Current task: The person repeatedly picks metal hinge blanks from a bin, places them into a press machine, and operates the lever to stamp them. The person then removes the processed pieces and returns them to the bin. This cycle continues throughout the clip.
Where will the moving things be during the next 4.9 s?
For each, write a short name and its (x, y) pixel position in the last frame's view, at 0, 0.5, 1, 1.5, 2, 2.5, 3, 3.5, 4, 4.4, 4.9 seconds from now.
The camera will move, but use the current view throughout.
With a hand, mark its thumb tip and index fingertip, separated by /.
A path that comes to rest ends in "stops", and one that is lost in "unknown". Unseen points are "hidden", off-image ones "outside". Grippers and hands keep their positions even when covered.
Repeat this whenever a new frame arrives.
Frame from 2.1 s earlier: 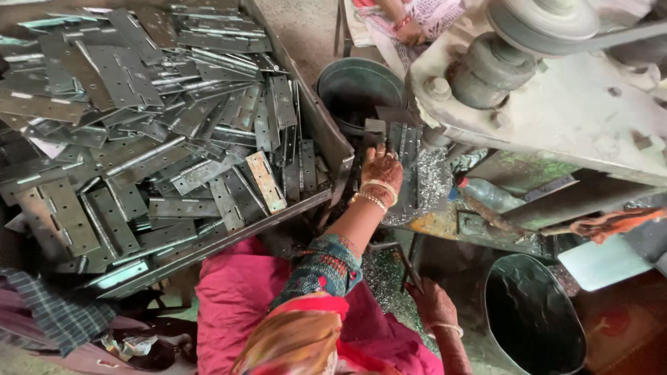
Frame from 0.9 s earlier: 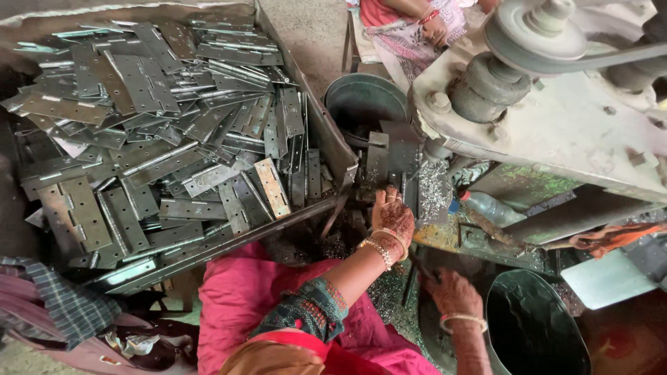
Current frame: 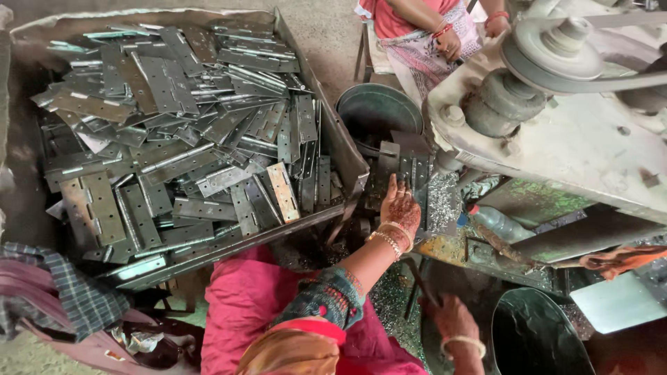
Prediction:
metal press lever: (423, 285) (416, 293) (413, 287) (426, 268) (446, 297) (428, 276) (430, 283) (419, 302) (419, 297) (419, 296) (421, 289)
steel hinge: (282, 192) (282, 192) (282, 192) (267, 181) (361, 212) (405, 210) (410, 212) (411, 206) (410, 189) (412, 178) (410, 166)
left hand: (403, 219)/(404, 204) (404, 196)/(403, 182) (408, 193)/(404, 181) (294, 189)/(265, 168) (355, 231)/(356, 215) (403, 222)/(410, 199) (407, 240)/(406, 226) (404, 235)/(403, 220) (407, 224)/(406, 209) (408, 212)/(406, 201) (407, 188)/(405, 179)
right hand: (421, 299)/(438, 307) (418, 301)/(435, 304) (410, 297)/(425, 301) (437, 266)/(448, 256) (365, 262)/(381, 233) (435, 268)/(450, 249) (430, 299)/(443, 286) (414, 313)/(426, 318) (416, 309)/(428, 306) (419, 302)/(432, 309) (420, 301)/(434, 305)

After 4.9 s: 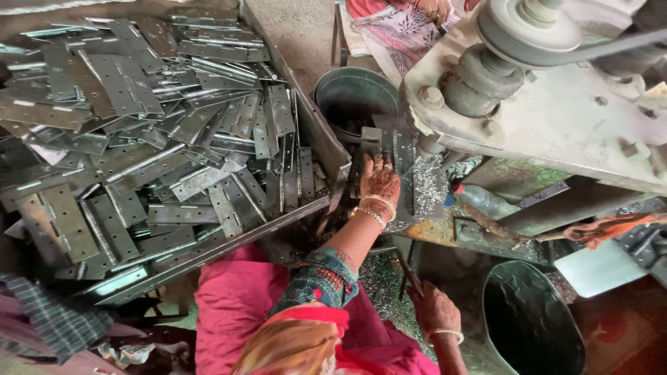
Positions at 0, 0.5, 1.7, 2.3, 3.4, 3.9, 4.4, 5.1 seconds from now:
metal press lever: (411, 275) (407, 276) (424, 259) (411, 263) (407, 276) (410, 274) (409, 271) (410, 267)
steel hinge: (394, 152) (396, 153) (388, 203) (392, 190) (396, 164) (398, 152) stops
steel hinge: (265, 133) (265, 133) (265, 133) (265, 133) (265, 133) (265, 133) (258, 117) (379, 229)
left hand: (392, 175)/(389, 166) (392, 179)/(391, 165) (414, 199)/(415, 189) (390, 217)/(387, 210) (390, 195)/(390, 175) (388, 200)/(386, 175) (280, 141)/(274, 138) (355, 215)/(356, 204)
right hand: (409, 286)/(423, 288) (405, 290)/(417, 290) (423, 255)/(436, 254) (410, 276)/(424, 282) (404, 287)/(417, 288) (405, 281)/(418, 278) (403, 278)/(411, 274) (405, 278)/(419, 275)

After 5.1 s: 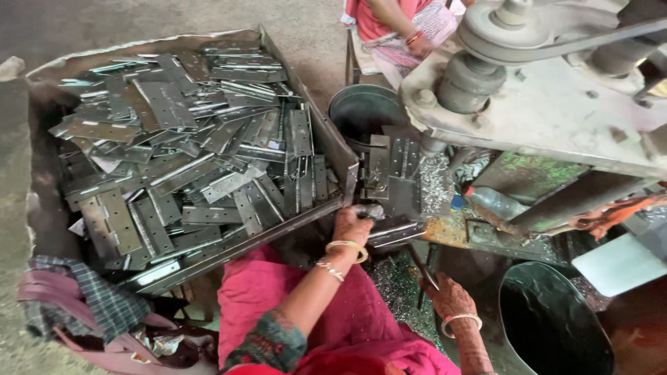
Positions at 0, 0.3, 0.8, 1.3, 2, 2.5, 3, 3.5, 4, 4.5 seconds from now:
metal press lever: (425, 271) (427, 272) (427, 256) (429, 263) (423, 284) (423, 283) (428, 280) (432, 263) (431, 259) (429, 273)
steel hinge: (392, 231) (397, 202) (406, 199) (406, 200) (405, 183) (405, 171) (403, 166) (423, 190) (404, 201) (406, 194)
left hand: (369, 220)/(370, 210) (400, 224)/(399, 204) (402, 225)/(400, 205) (408, 227)/(400, 213) (403, 210)/(400, 199) (401, 199)/(399, 189) (399, 190)/(398, 174) (429, 206)/(430, 197) (401, 240)/(397, 230) (404, 221)/(401, 216)
right hand: (421, 283)/(436, 282) (423, 285)/(439, 282) (427, 267)/(445, 262) (431, 276)/(448, 269) (421, 293)/(434, 293) (421, 293)/(435, 295) (428, 296)/(443, 294) (433, 270)/(446, 268) (434, 275)/(447, 269) (430, 284)/(446, 287)

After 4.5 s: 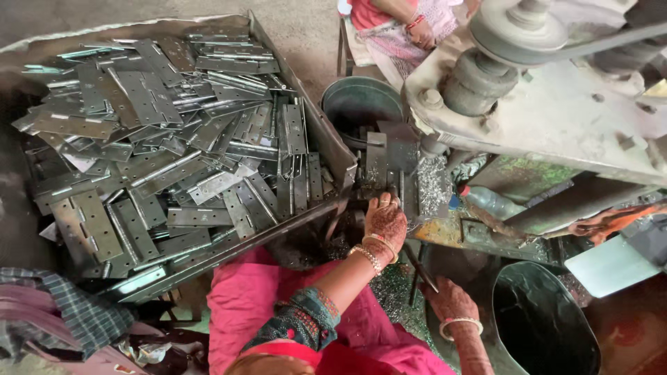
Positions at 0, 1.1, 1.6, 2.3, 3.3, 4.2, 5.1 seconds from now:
metal press lever: (422, 271) (415, 281) (416, 281) (433, 268) (449, 278) (432, 254) (426, 257)
steel hinge: (401, 193) (402, 169) (401, 158) (400, 156) (400, 156) (400, 156) hidden
steel hinge: (294, 129) (294, 129) (294, 129) (287, 128) (401, 239) (399, 198) (395, 173)
left hand: (398, 220)/(395, 214) (398, 200)/(395, 191) (398, 183)/(393, 178) (294, 128)/(290, 127) (389, 245)/(395, 231) (398, 227)/(395, 221) (394, 213)/(393, 208)
right hand: (423, 282)/(438, 284) (412, 291)/(425, 297) (408, 296)/(425, 299) (446, 258)/(456, 252) (419, 250)/(422, 239) (442, 258)/(448, 264) (431, 280)/(444, 278)

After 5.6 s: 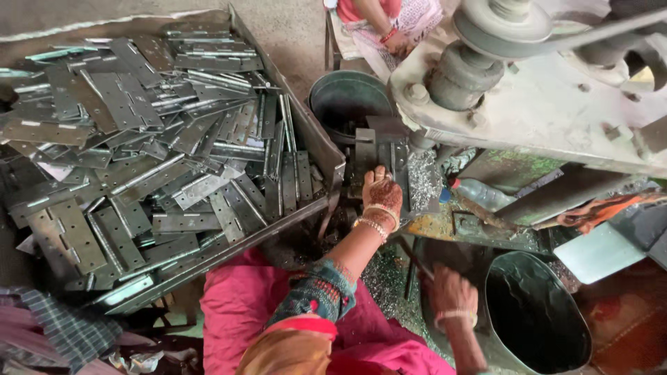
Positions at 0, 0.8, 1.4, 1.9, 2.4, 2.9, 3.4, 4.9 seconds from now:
metal press lever: (419, 262) (413, 271) (415, 251) (415, 249) (417, 259) (410, 272) (412, 276) (421, 251)
steel hinge: (391, 165) (391, 151) (398, 215) (393, 194) (391, 190) (394, 186) (389, 176) (393, 138)
steel hinge: hidden (272, 196) (272, 196) (272, 196) (272, 196) (272, 196) (272, 196) (268, 164)
left hand: (390, 198)/(387, 194) (382, 189)/(381, 178) (389, 228)/(392, 221) (392, 217)/(389, 211) (386, 218)/(383, 211) (388, 210)/(385, 201) (386, 211)/(385, 200) (282, 162)/(276, 154)
right hand: (420, 276)/(435, 276) (423, 281)/(434, 284) (416, 261)/(429, 261) (422, 264)/(434, 260) (417, 276)/(432, 275) (411, 281)/(425, 283) (409, 287)/(423, 286) (434, 240)/(446, 231)

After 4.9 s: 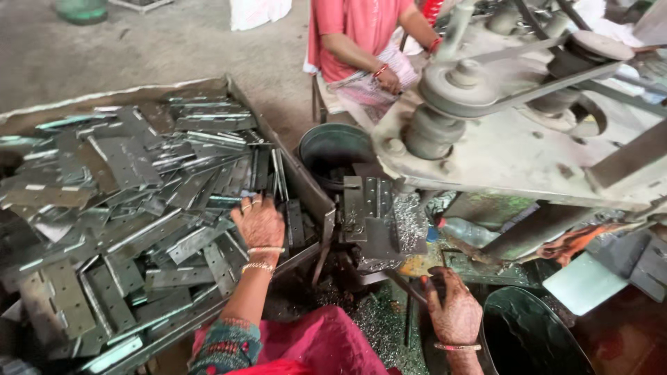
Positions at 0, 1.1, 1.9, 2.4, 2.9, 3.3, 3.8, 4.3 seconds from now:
metal press lever: (414, 293) (409, 289) (406, 318) (406, 317) (411, 310) (419, 300) (414, 295) (406, 312)
steel hinge: (261, 214) (378, 233) (377, 218) (379, 209) (377, 200) (394, 250) (380, 237) (381, 229)
left hand: (274, 211)/(268, 203) (380, 255)/(385, 239) (381, 245)/(377, 233) (380, 234)/(379, 223) (377, 222)/(374, 212) (395, 260)/(402, 249) (378, 262)/(375, 257) (379, 254)/(377, 247)
right hand: (425, 281)/(436, 271) (422, 282)/(436, 282) (407, 333)/(420, 336) (407, 332)/(420, 335) (413, 320)/(425, 315) (437, 275)/(441, 276) (430, 278)/(439, 279) (416, 309)/(422, 335)

